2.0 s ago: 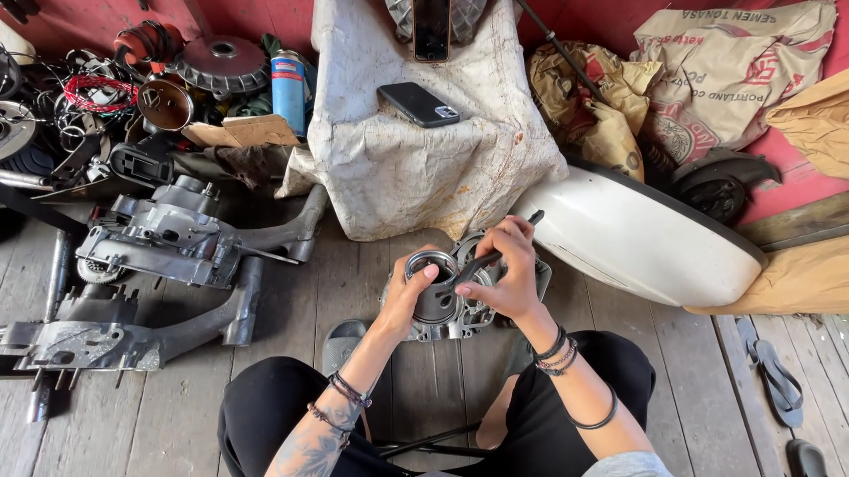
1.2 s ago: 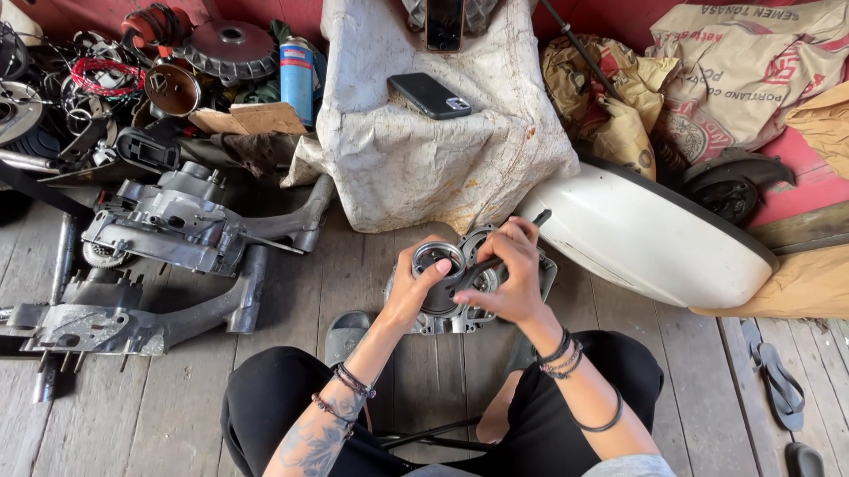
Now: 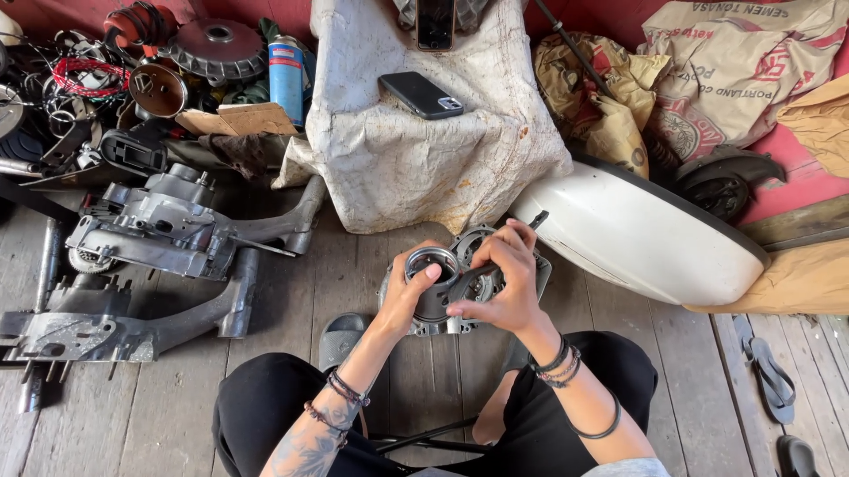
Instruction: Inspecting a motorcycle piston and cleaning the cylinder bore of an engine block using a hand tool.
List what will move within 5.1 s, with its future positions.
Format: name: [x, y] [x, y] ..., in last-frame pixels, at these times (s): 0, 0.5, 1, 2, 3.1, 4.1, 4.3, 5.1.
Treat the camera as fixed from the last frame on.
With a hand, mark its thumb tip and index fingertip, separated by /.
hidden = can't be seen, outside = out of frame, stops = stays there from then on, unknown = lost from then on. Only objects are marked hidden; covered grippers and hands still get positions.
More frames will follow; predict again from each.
left hand: [440, 267]/[452, 269] [444, 270]/[454, 269] [441, 264]/[452, 266] [445, 270]/[455, 268] [445, 269]/[455, 263] [447, 269]/[453, 260] [448, 268]/[453, 259] [446, 263]/[449, 252]
right hand: [437, 316]/[474, 271] [448, 308]/[481, 262] [447, 299]/[485, 262] [446, 311]/[482, 264] [442, 311]/[480, 266] [424, 326]/[470, 283] [436, 306]/[480, 270] [438, 299]/[485, 267]

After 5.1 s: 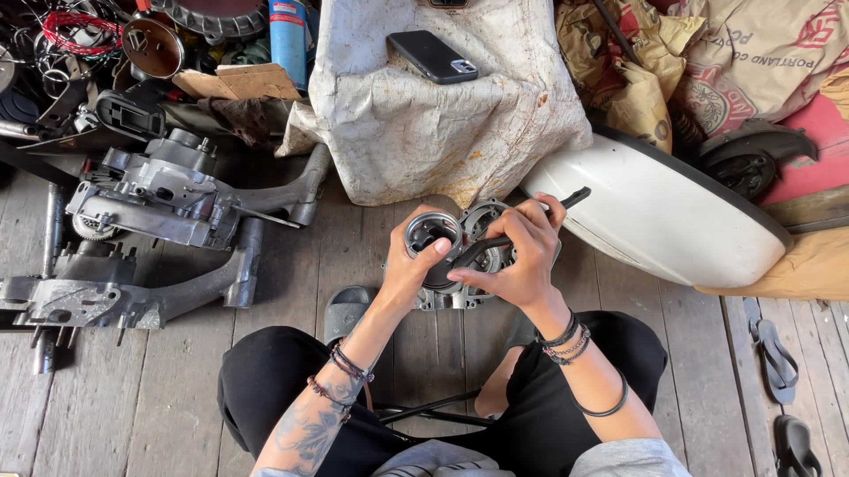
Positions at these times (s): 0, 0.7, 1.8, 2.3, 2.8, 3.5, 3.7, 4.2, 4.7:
left hand: [451, 240]/[454, 228] [418, 222]/[444, 224] [422, 228]/[448, 229] [429, 227]/[447, 230] [429, 226]/[447, 228] [431, 226]/[447, 229] [431, 227]/[446, 229] [425, 228]/[444, 230] [433, 223]/[446, 224]
right hand: [442, 277]/[492, 245] [437, 283]/[481, 245] [440, 277]/[490, 244] [427, 292]/[480, 258] [439, 276]/[492, 245] [438, 284]/[484, 245] [427, 295]/[476, 255] [433, 293]/[479, 250] [425, 303]/[472, 260]

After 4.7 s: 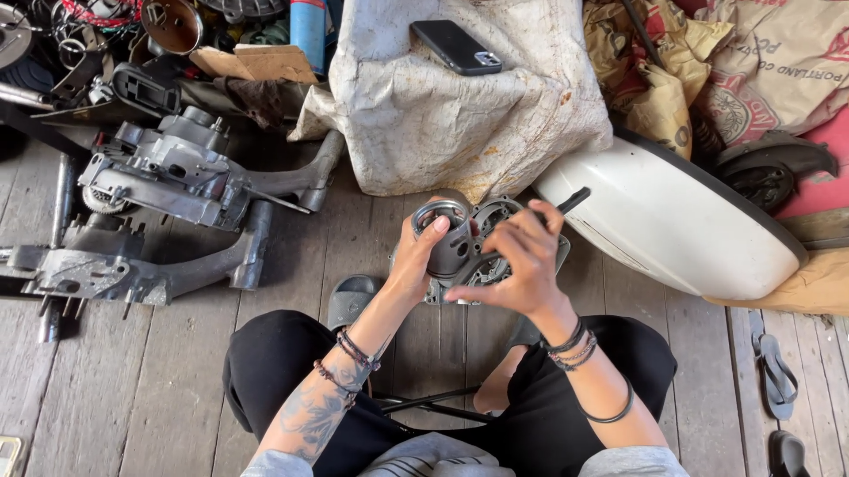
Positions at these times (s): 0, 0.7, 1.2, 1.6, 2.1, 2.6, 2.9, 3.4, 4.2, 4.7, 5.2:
long black hand tool: [516, 242] [520, 245] [526, 235] [529, 233] [524, 238] [519, 241] [516, 244] [532, 222] [526, 243] stops
left hand: [452, 217]/[463, 219] [459, 222]/[466, 224] [457, 220]/[466, 223] [458, 222]/[465, 225] [455, 223]/[464, 225] [455, 218]/[461, 219] [454, 219]/[462, 220] [461, 224]/[458, 196] [472, 240]/[461, 218] [485, 244]/[468, 224] [482, 246]/[464, 218]
right hand: [437, 297]/[486, 257] [439, 297]/[490, 259] [459, 282]/[503, 240] [462, 277]/[507, 241] [453, 288]/[493, 244] [443, 296]/[489, 251] [439, 298]/[487, 256] [467, 266]/[511, 229] [450, 297]/[499, 258] [464, 283]/[510, 240] [457, 283]/[504, 247]

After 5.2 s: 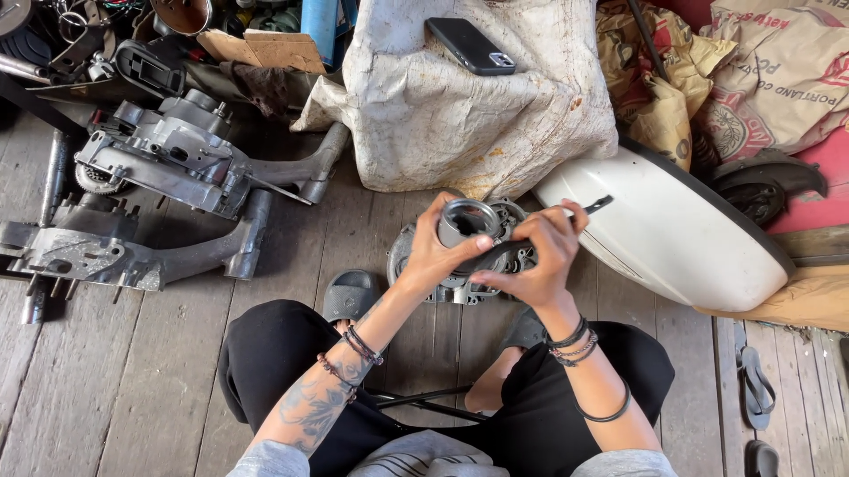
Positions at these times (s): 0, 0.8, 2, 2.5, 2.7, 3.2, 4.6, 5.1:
long black hand tool: [536, 240] [538, 233] [536, 234] [534, 235] [525, 238] [531, 239] [519, 246] [524, 243]
left hand: [492, 242]/[474, 213] [482, 222]/[474, 205] [458, 208]/[479, 202] [467, 215]/[470, 204] [462, 212]/[461, 197] [473, 222]/[472, 200] [456, 211]/[465, 203] [453, 197]/[469, 193]
right hand: [466, 278]/[514, 245] [477, 268]/[520, 234] [477, 263]/[518, 239] [474, 264]/[515, 240] [464, 270]/[507, 244] [475, 265]/[512, 241] [468, 273]/[501, 252] [469, 270]/[507, 247]

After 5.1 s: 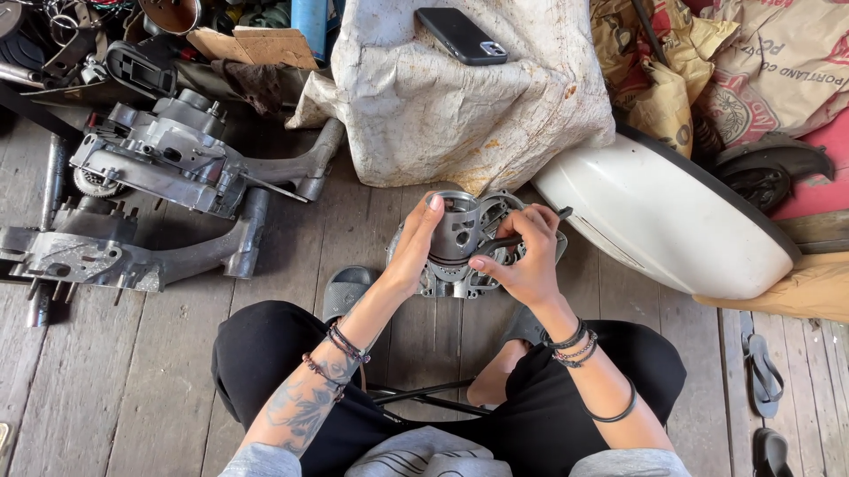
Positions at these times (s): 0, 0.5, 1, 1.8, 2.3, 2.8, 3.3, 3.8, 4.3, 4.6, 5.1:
long black hand tool: [517, 238] [524, 241] [526, 239] [520, 240] [518, 241] [512, 237] [514, 240] [515, 237] [514, 239] [535, 230] [531, 231]
left hand: [443, 194]/[461, 190] [451, 209]/[463, 201] [460, 215]/[469, 203] [464, 215]/[463, 190] [457, 214]/[460, 195] [445, 207]/[450, 187] [456, 212]/[456, 192] [453, 207]/[458, 194] [449, 208]/[456, 196] [469, 222]/[472, 211] [454, 210]/[445, 210]
right hand: [462, 267]/[501, 243] [464, 271]/[506, 246] [463, 275]/[507, 243] [451, 275]/[498, 248] [449, 273]/[495, 246] [448, 263]/[494, 243] [451, 265]/[496, 245] [451, 262]/[499, 244] [450, 265]/[495, 245] [475, 252]/[517, 234] [469, 258]/[511, 236]

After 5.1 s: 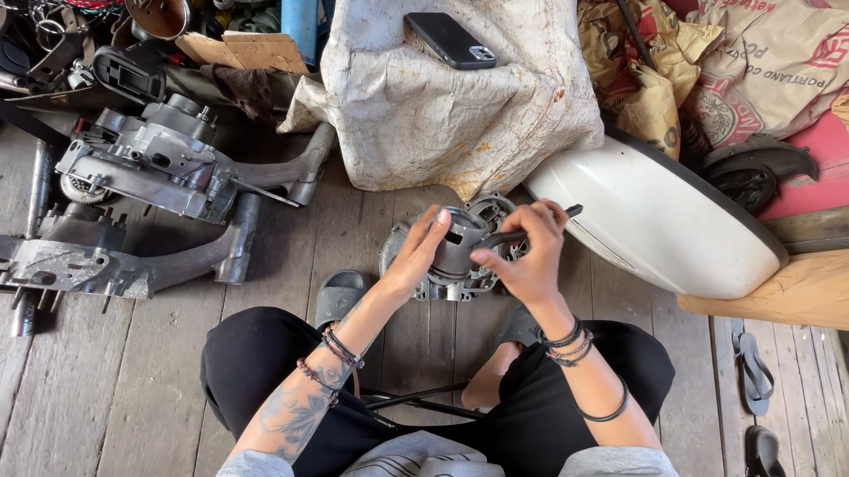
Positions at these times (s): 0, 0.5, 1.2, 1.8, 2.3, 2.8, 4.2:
left hand: [446, 213]/[438, 212] [445, 191]/[433, 196] [461, 220]/[463, 215] [463, 229]/[468, 212] [472, 238]/[478, 211] [471, 245]/[484, 221] [480, 250]/[474, 207]
right hand: [462, 262]/[504, 239] [442, 275]/[488, 244] [491, 230]/[495, 221] [488, 247]/[501, 222] [482, 281]/[505, 243] [495, 274]/[513, 238] [484, 275]/[511, 238]

